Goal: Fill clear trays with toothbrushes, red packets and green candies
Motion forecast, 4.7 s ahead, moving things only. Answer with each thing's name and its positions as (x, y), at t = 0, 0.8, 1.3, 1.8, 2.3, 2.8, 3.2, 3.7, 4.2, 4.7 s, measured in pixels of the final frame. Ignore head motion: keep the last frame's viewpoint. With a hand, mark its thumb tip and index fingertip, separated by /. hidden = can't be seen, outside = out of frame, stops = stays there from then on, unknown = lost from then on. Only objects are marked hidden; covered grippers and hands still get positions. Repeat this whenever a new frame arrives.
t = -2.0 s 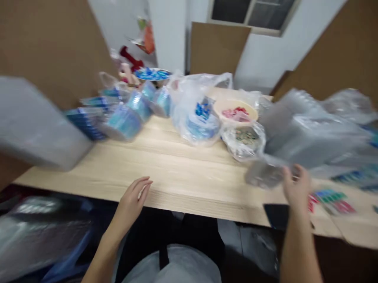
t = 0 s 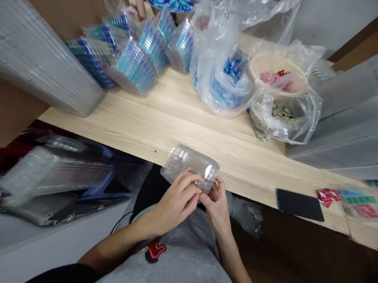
stack of clear plastic trays: (190, 168) (222, 167) (217, 164) (227, 169) (227, 169) (226, 167) (218, 166) (214, 163) (232, 171) (246, 176)
clear plastic tray: hidden (144, 136) (132, 124) (188, 141) (155, 137) (117, 128) (142, 129) stops
clear plastic tray: hidden hidden hidden hidden hidden hidden hidden hidden (210, 146) (187, 145)
left hand: (197, 194)/(202, 199) (115, 137)/(115, 141) (119, 140)/(124, 144) (175, 159)/(177, 161) (125, 130)/(128, 134) (156, 110)/(146, 115) (198, 149)/(199, 152) (229, 187)/(225, 190) (194, 149)/(195, 155) (176, 150)/(174, 139)
right hand: (199, 194)/(210, 175) (236, 179)/(233, 171) (230, 178)/(233, 172) (202, 191)/(206, 181) (244, 173)/(251, 164) (235, 170)/(251, 162) (234, 173)/(241, 166) (230, 189)/(228, 180) (242, 188)/(239, 184) (261, 191)/(255, 186)

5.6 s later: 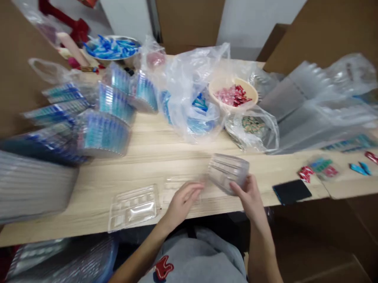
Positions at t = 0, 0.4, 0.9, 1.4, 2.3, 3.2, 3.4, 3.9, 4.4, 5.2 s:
stack of clear plastic trays: (228, 173) (228, 175) (246, 168) (247, 169) (241, 172) (246, 175) (248, 176) (257, 174) (252, 175) (251, 177)
clear plastic tray: hidden hidden (199, 163) (122, 170) (144, 176) (144, 172) stops
clear plastic tray: hidden hidden hidden hidden hidden hidden hidden (172, 153) (151, 146) (146, 144)
left hand: (198, 192)/(204, 190) (234, 194)/(234, 193) (180, 167)/(182, 172) (109, 176)/(103, 174) (163, 179)/(163, 175) (239, 187)/(240, 186) (243, 188)/(244, 190) (146, 145)/(151, 147) (149, 145)/(141, 139) (209, 139)/(206, 134)
right hand: (232, 179)/(238, 174) (234, 186)/(237, 178) (242, 174)/(251, 171) (243, 177)/(253, 173) (240, 182)/(248, 174) (246, 183)/(248, 179) (244, 185)/(249, 178) (263, 179)/(266, 180) (259, 180)/(261, 179) (256, 182)/(256, 181)

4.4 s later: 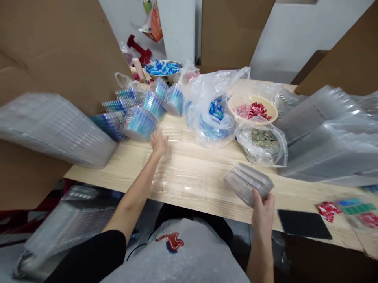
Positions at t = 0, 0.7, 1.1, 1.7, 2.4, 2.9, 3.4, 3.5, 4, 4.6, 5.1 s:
stack of clear plastic trays: (249, 184) (246, 185) (246, 184) (238, 177) (244, 176) (238, 171) (232, 167) (235, 173) (241, 178) (253, 182) (253, 182)
clear plastic tray: hidden hidden hidden hidden (193, 154) (186, 154) (190, 166) stops
clear plastic tray: hidden hidden hidden hidden hidden hidden hidden hidden (218, 167) (195, 145) (196, 147)
left hand: (167, 138)/(163, 133) (219, 146)/(217, 142) (226, 139)/(224, 135) (231, 187)/(234, 187) (179, 153)/(180, 152) (195, 172)/(188, 166) (224, 185)/(228, 184) (234, 193)/(235, 191) (206, 168)/(207, 172) (185, 138)/(187, 135) (201, 155)/(202, 152)
right hand: (253, 188)/(258, 192) (248, 189)/(252, 191) (249, 188)/(251, 188) (231, 180)/(241, 181) (248, 180)/(255, 184) unknown

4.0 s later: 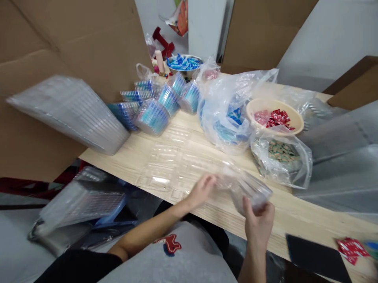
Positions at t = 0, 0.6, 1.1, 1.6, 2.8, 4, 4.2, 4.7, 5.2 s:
stack of clear plastic trays: (250, 193) (264, 201) (264, 200) (263, 201) (285, 218) (268, 209) (269, 211) (267, 215) (293, 232)
clear plastic tray: (227, 178) (204, 147) (205, 150) (201, 148) (204, 147) stops
left hand: (214, 175)/(214, 179) (195, 139)/(198, 135) (209, 159)/(211, 155) (205, 151)/(208, 153) (220, 166)/(222, 162) (260, 223)/(267, 222) (259, 224)/(265, 225) (251, 214)/(246, 215) (225, 211)/(231, 199)
right hand: (247, 196)/(257, 201) (262, 202)/(270, 208) (263, 203)/(270, 207) (262, 203)/(269, 206) (289, 220)/(292, 226) (266, 212)/(270, 216) (266, 214)/(270, 217) (264, 218)/(270, 219) (298, 236)/(301, 243)

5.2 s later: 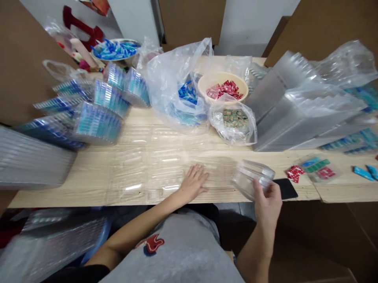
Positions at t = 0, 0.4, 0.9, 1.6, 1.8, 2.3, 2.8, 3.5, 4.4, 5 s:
stack of clear plastic trays: (252, 179) (249, 181) (236, 178) (251, 185) (269, 189) (257, 187) (256, 186) (262, 187) outside outside
clear plastic tray: (214, 170) (204, 160) stops
clear plastic tray: hidden hidden hidden (231, 180) (222, 182) (215, 181) (212, 182) (212, 188) stops
left hand: (204, 186)/(207, 174) (204, 165)/(205, 159) (231, 182)/(234, 183) (224, 185)/(223, 188) (206, 188)/(204, 192) (203, 205)/(208, 193) (218, 198)/(222, 197) (251, 185)/(250, 191) (237, 182)/(240, 179) (195, 185)/(195, 184)
right hand: (254, 180)/(259, 184) (250, 181)/(255, 183) (235, 180)/(239, 179) (249, 188)/(257, 188) (264, 190)/(273, 191) (257, 187)/(263, 188) (254, 187)/(260, 188) (259, 191)/(266, 189) outside outside

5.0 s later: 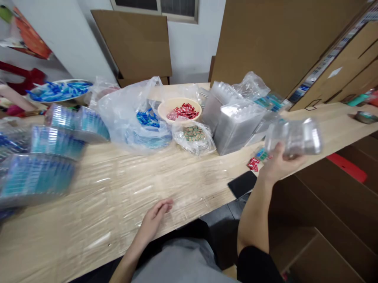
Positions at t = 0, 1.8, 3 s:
stack of clear plastic trays: (294, 139) (249, 157) (245, 157)
left hand: (170, 204)/(172, 203) (168, 208)/(168, 207) (128, 209)/(135, 207)
right hand: (280, 140)/(289, 145) (263, 150)/(261, 151) (163, 111)/(161, 114)

